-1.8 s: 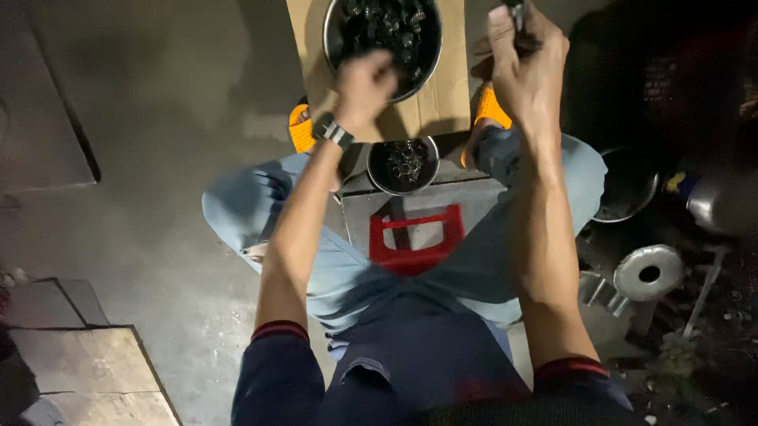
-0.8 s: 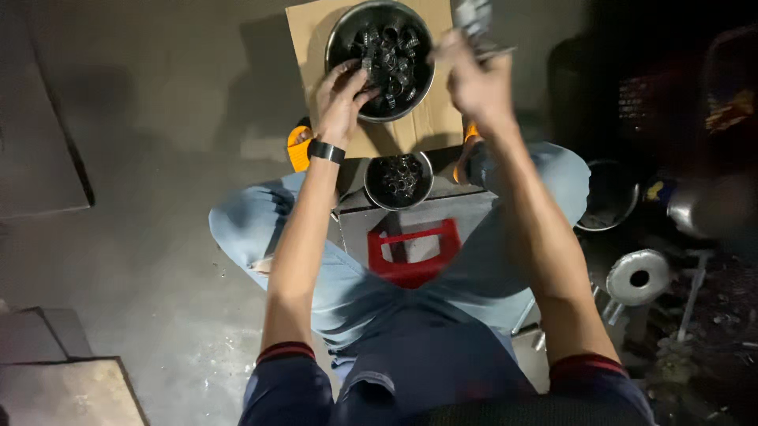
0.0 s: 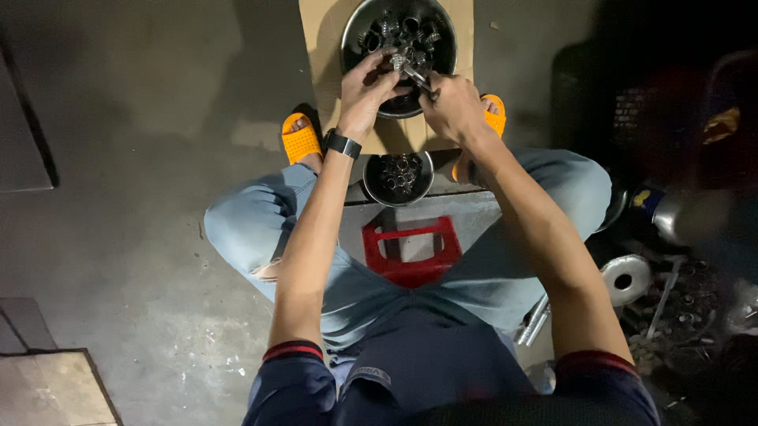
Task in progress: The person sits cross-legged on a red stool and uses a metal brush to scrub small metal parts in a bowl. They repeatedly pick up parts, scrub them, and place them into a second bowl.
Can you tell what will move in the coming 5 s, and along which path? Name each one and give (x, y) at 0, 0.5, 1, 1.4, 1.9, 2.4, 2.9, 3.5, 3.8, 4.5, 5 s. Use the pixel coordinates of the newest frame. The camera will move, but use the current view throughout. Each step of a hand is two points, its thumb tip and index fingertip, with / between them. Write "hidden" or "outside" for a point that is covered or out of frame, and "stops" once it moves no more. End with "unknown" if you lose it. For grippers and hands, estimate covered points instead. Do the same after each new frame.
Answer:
small ridged metal ring: (398, 62) (399, 74) stops
left hand: (399, 76)/(395, 51) (394, 74)/(401, 72) stops
right hand: (425, 92)/(432, 94) (431, 98)/(438, 99) (436, 98)/(443, 98) (433, 99)/(435, 98) (436, 96)/(436, 93) (435, 100)/(437, 97) (434, 100)/(437, 101) (433, 101)/(430, 95) (432, 103)/(435, 97) (438, 105)/(437, 100) (431, 101)/(438, 104)

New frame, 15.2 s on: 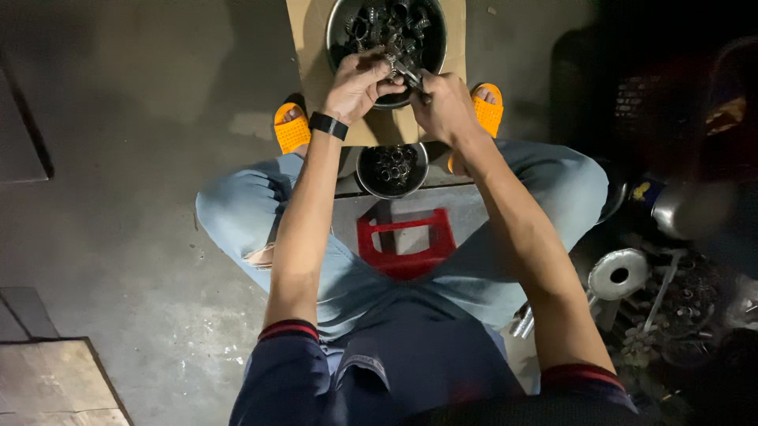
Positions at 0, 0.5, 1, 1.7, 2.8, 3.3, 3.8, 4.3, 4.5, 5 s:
metal pliers: (415, 80) (413, 80) (414, 81) (413, 80) (436, 65) (409, 62) (570, 35) (576, 28) (564, 30) (563, 38)
small ridged metal ring: (392, 65) (392, 65) (392, 66) (392, 65) (396, 54) (382, 49) (377, 40) (383, 41) (386, 46) hidden
left hand: (389, 67)/(394, 58) (389, 69)/(397, 55) (390, 69)/(395, 61) (389, 64)/(392, 58) (395, 53)/(393, 42) (374, 44)/(380, 43) (371, 42)/(375, 35) (378, 45)/(372, 23) (384, 54)/(376, 27) (382, 212)/(386, 206)
right hand: (417, 92)/(420, 94) (415, 92)/(417, 95) (416, 93)/(420, 100) (418, 90)/(424, 98) (446, 83)/(443, 79) (418, 70)/(416, 62) (542, 45)/(528, 35) (548, 31)/(532, 36) (541, 39)/(524, 47) (533, 74)/(536, 77)

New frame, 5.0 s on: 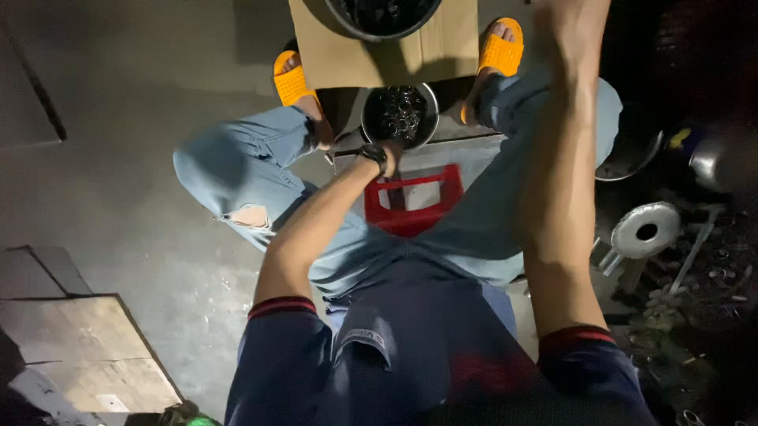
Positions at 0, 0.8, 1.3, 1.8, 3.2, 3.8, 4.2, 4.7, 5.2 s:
metal pliers: outside outside outside outside (402, 4) (403, 9) (405, 13) (408, 12) (403, 7)
left hand: (388, 170)/(392, 164) (416, 81)/(420, 70) outside outside outside outside (376, 1)/outside outside outside
right hand: outside outside outside outside/(468, 2) (405, 18)/(414, 24) (408, 25)/(417, 30) (417, 27)/(418, 23) (415, 30)/(421, 32) (408, 26)/(414, 33)

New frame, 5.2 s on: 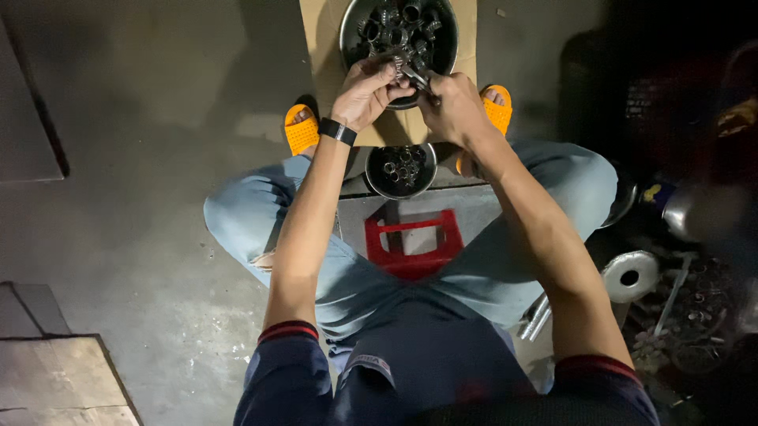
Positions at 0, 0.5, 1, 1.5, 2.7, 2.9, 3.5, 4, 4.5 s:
right hand: (424, 96)/(429, 102) (436, 98)/(437, 104) (436, 98)/(431, 95) (425, 97)/(430, 105) (421, 96)/(428, 104) (429, 97)/(431, 106) (428, 93)/(431, 92) (424, 97)/(428, 105) (440, 101)/(440, 99)

